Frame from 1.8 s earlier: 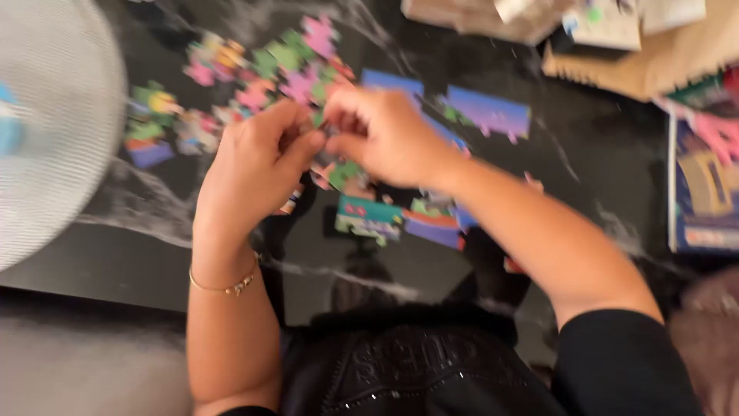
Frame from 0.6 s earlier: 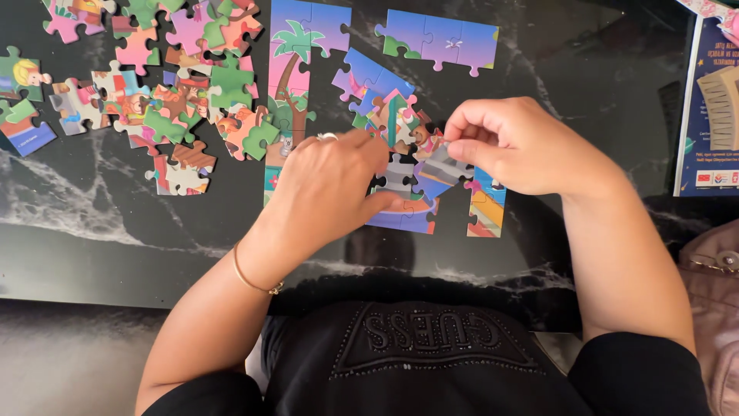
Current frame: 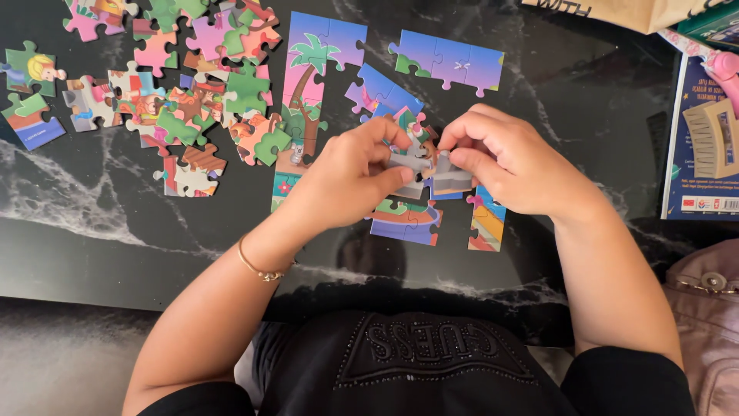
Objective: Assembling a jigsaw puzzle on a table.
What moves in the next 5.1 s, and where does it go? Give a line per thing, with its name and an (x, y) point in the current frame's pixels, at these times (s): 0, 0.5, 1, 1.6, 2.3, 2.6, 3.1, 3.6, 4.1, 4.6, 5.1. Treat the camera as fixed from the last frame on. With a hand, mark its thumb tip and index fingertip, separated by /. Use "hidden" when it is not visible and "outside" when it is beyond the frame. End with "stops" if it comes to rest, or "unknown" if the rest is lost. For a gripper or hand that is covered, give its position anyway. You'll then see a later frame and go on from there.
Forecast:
gray striped puzzle piece with brown tab: (450, 173) (455, 166) (453, 154) (414, 145) (387, 133) (405, 148) (411, 177) (404, 179) (408, 175) (395, 180) (382, 184)
plain gray striped puzzle piece: (410, 171) (414, 164) (412, 157) (419, 160) (432, 142) (435, 162) (433, 192) (429, 190) (429, 187) (392, 197) (384, 201)
blue, orange and green striped puzzle piece: (389, 220) (389, 220) (389, 220) (389, 220) (389, 220) (389, 220) (389, 220) (389, 220) (389, 220) (389, 220) (415, 197)
left hand: (407, 175)/(402, 152) (403, 147)/(419, 147) (402, 141)/(420, 136) (415, 147)/(426, 150) (409, 143)/(414, 132) (408, 131)/(422, 134) (420, 173)/(412, 158) (409, 198)/(404, 165) (412, 189)/(404, 174) (364, 197)/(367, 191) (361, 203)/(357, 191)
right hand: (454, 160)/(449, 156) (466, 151)/(458, 142) (474, 141)/(464, 138) (443, 152)/(433, 132) (446, 140)/(446, 139) (431, 157)/(435, 152) (424, 173)/(423, 171) (429, 179)/(418, 172) (440, 185)/(428, 133) (451, 202)/(451, 157) (424, 229)/(421, 207)

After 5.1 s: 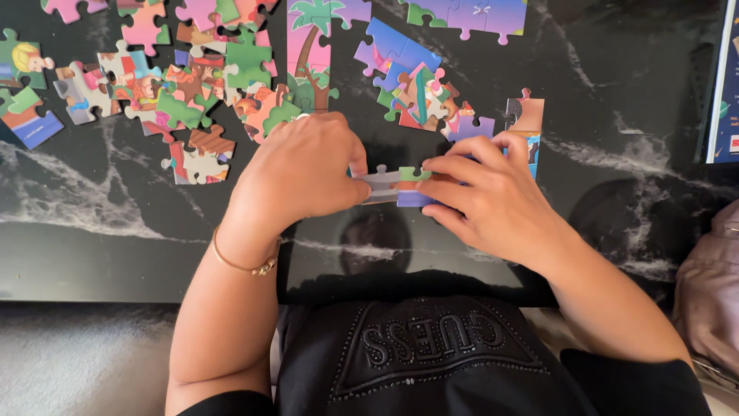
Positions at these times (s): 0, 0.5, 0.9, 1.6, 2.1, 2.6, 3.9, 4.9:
gray striped puzzle piece with brown tab: (378, 169) (363, 176) (397, 176) (385, 176) (385, 176) (388, 185) (365, 202) (361, 225)
plain gray striped puzzle piece: (382, 186) (393, 170) (423, 172) (420, 173) (420, 173) (420, 187) hidden hidden
blue, orange and green striped puzzle piece: (412, 187) (452, 163) (499, 116) (495, 114) (463, 134) (476, 116) (476, 116) hidden
left hand: (357, 191)/(352, 178) (371, 177)/(363, 163) (405, 177)/(397, 167) (381, 144)/(379, 120) (360, 184)/(375, 164) (310, 172)/(319, 162) (313, 166)/(318, 163) (245, 162)/(246, 152)
right hand: (428, 213)/(424, 190) (464, 193)/(459, 165) (505, 143)/(517, 112) (499, 142)/(513, 118) (469, 155)/(481, 136) (411, 212)/(414, 177) (387, 221)/(374, 201) (381, 214)/(374, 185)

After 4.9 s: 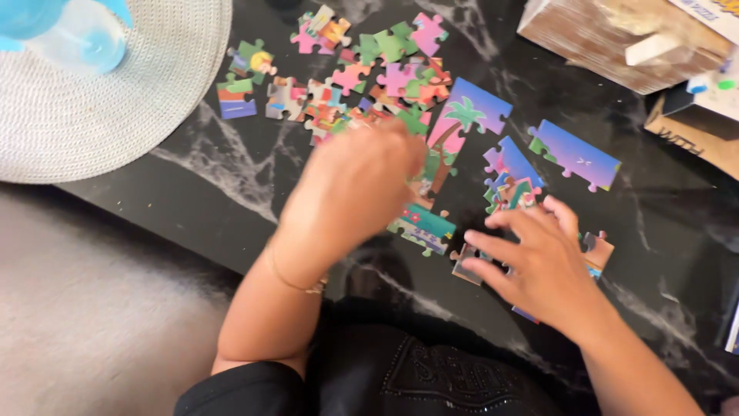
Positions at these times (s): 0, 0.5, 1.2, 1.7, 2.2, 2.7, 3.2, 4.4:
green leafy puzzle piece: (345, 135) (345, 135) (309, 143) (363, 130) (369, 120) (327, 107) (305, 118) (305, 118)
left hand: (406, 189)/(412, 183) (275, 131)/(274, 111) (308, 161)/(303, 133) (290, 128)/(283, 118) (320, 129)/(298, 101) (302, 159)/(292, 154) (315, 152)/(312, 143) (361, 180)/(354, 173)
right hand: (470, 269)/(473, 244) (356, 174)/(354, 131) (320, 170)/(319, 135) (371, 167)/(368, 116) (387, 154)/(384, 111) (346, 147)/(342, 106) (387, 164)/(388, 126) (382, 171)/(376, 132)

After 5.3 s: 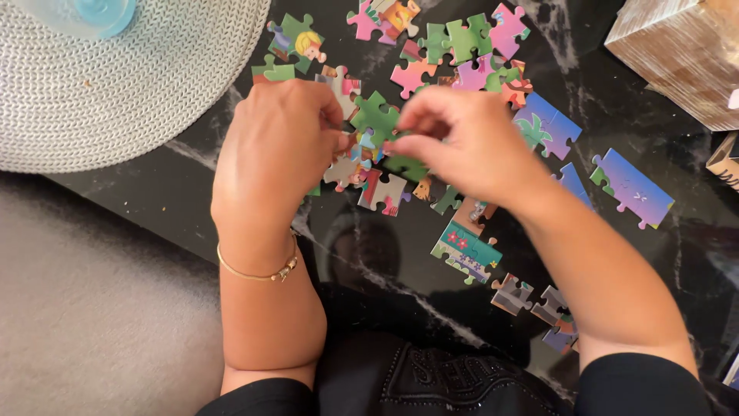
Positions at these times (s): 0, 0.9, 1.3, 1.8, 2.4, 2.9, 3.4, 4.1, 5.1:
dark green puzzle piece: hidden hidden (465, 151) (453, 166) (388, 138) (392, 155) stops
white and green puzzle piece: (443, 135) (443, 135) (443, 135) (443, 135) (441, 135) (438, 136) (368, 134) stops
light green puzzle piece: (404, 165) (358, 189) stops
left hand: (343, 135)/(330, 128) (366, 124)/(367, 106) (364, 128)/(367, 95) (360, 136)/(372, 101) (341, 121)/(349, 105) (322, 116)/(336, 94) (329, 119)/(343, 94) (335, 122)/(353, 100) (342, 125)/(355, 106)
right hand: (398, 144)/(407, 128) (384, 152)/(383, 136) (452, 180)/(486, 124) (464, 170)/(467, 146) (406, 127)/(395, 118) (446, 165)/(447, 117) (402, 152)/(399, 106) (437, 190)/(446, 138) (400, 203)/(422, 136)

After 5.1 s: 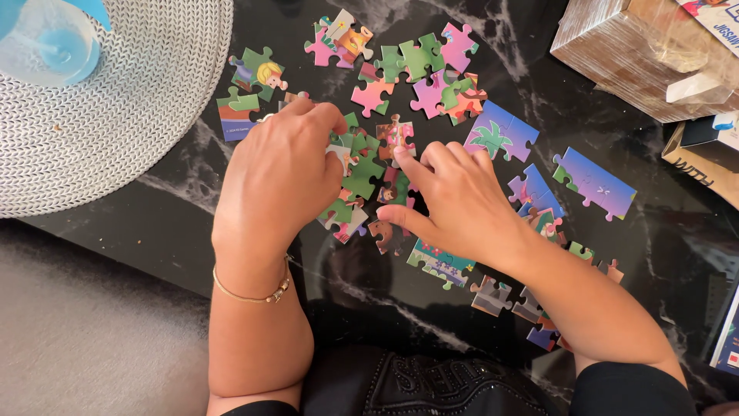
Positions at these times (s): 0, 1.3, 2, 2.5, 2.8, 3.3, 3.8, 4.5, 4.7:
gray puzzle piece with red marking: hidden (456, 95) (515, 221) (502, 278) (486, 274) (461, 276) (518, 267) (510, 289) (512, 290)
left hand: (319, 151)/(329, 133) (330, 151)/(342, 134) (399, 162)/(397, 142) (480, 245)/(499, 231) (457, 246)/(454, 238) (433, 254)/(430, 246) (439, 256)/(436, 246) (488, 298)/(496, 256) (484, 296)/(491, 264)
right hand: (384, 218)/(397, 153) (445, 111)/(459, 75) (514, 209)/(524, 189) (509, 282)/(506, 256) (499, 276)/(495, 261) (464, 274)/(470, 261) (536, 260)/(527, 258) (541, 291)/(543, 275) (515, 322)/(533, 282)

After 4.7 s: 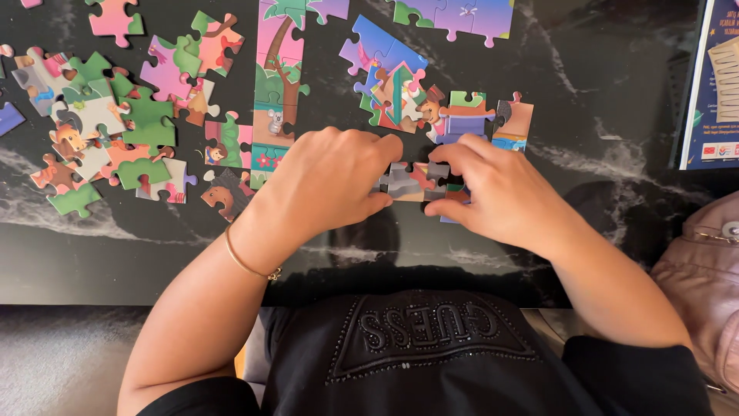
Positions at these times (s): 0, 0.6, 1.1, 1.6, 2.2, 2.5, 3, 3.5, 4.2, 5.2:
gray puzzle piece with red marking: (413, 181) (423, 195) (428, 188) (381, 138) (398, 173) (402, 174) (401, 175) (404, 166) (412, 169) (412, 170)
blue puzzle piece with curved orange rim: (457, 208) (457, 208) (464, 207) (416, 188) (436, 168) (435, 171) (432, 172) (437, 164) (438, 169) (446, 167)
left hand: (385, 199)/(376, 162) (405, 178)/(392, 170) (409, 195)/(396, 175) (367, 125)/(365, 110) (395, 160)/(393, 154) (401, 165)/(400, 155) (399, 165)/(401, 165) (394, 189)/(407, 161) (388, 182)/(405, 174) (399, 193)/(415, 158)
right hand: (429, 214)/(436, 164) (472, 202)/(476, 169) (466, 222)/(475, 189) (422, 193)/(421, 179) (432, 172)/(436, 155) (431, 175)/(436, 159) (427, 170)/(440, 161) (445, 184)/(439, 159) (439, 189)/(434, 165) (454, 200)/(460, 142)

